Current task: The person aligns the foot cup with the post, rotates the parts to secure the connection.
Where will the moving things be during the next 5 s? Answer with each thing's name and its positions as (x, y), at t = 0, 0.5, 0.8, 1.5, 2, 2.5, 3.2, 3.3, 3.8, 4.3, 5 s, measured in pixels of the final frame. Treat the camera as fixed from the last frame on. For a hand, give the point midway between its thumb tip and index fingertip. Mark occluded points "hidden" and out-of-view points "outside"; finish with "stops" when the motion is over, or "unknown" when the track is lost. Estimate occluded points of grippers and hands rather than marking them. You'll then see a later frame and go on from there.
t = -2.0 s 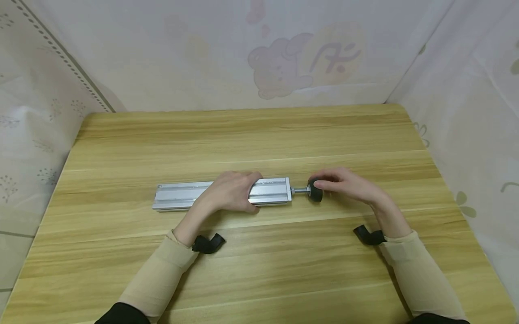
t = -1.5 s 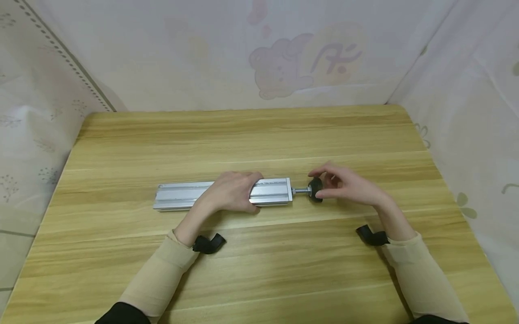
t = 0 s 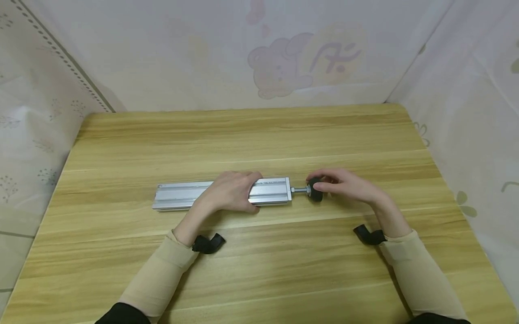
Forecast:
right hand: (306, 184) (307, 193) (307, 195) (307, 185) (306, 182) (307, 183) (306, 194) (306, 190) (306, 182) (306, 182) (305, 196)

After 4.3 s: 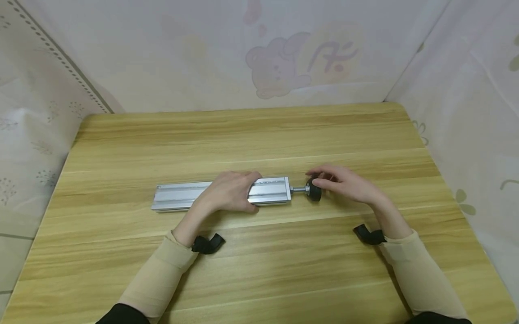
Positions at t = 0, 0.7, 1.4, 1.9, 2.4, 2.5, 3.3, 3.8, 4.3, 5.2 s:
right hand: (305, 181) (305, 195) (305, 185) (305, 183) (305, 196) (304, 195) (304, 183) (304, 187) (304, 195) (304, 183)

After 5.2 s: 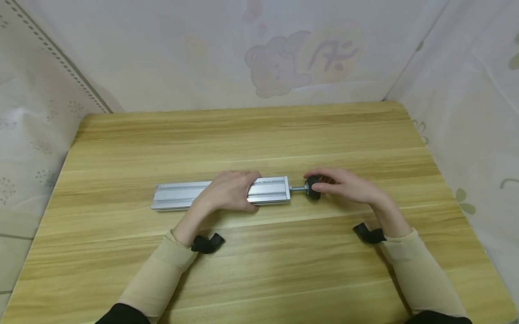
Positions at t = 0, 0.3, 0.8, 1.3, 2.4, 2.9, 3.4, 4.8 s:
right hand: (304, 182) (303, 181) (302, 193) stops

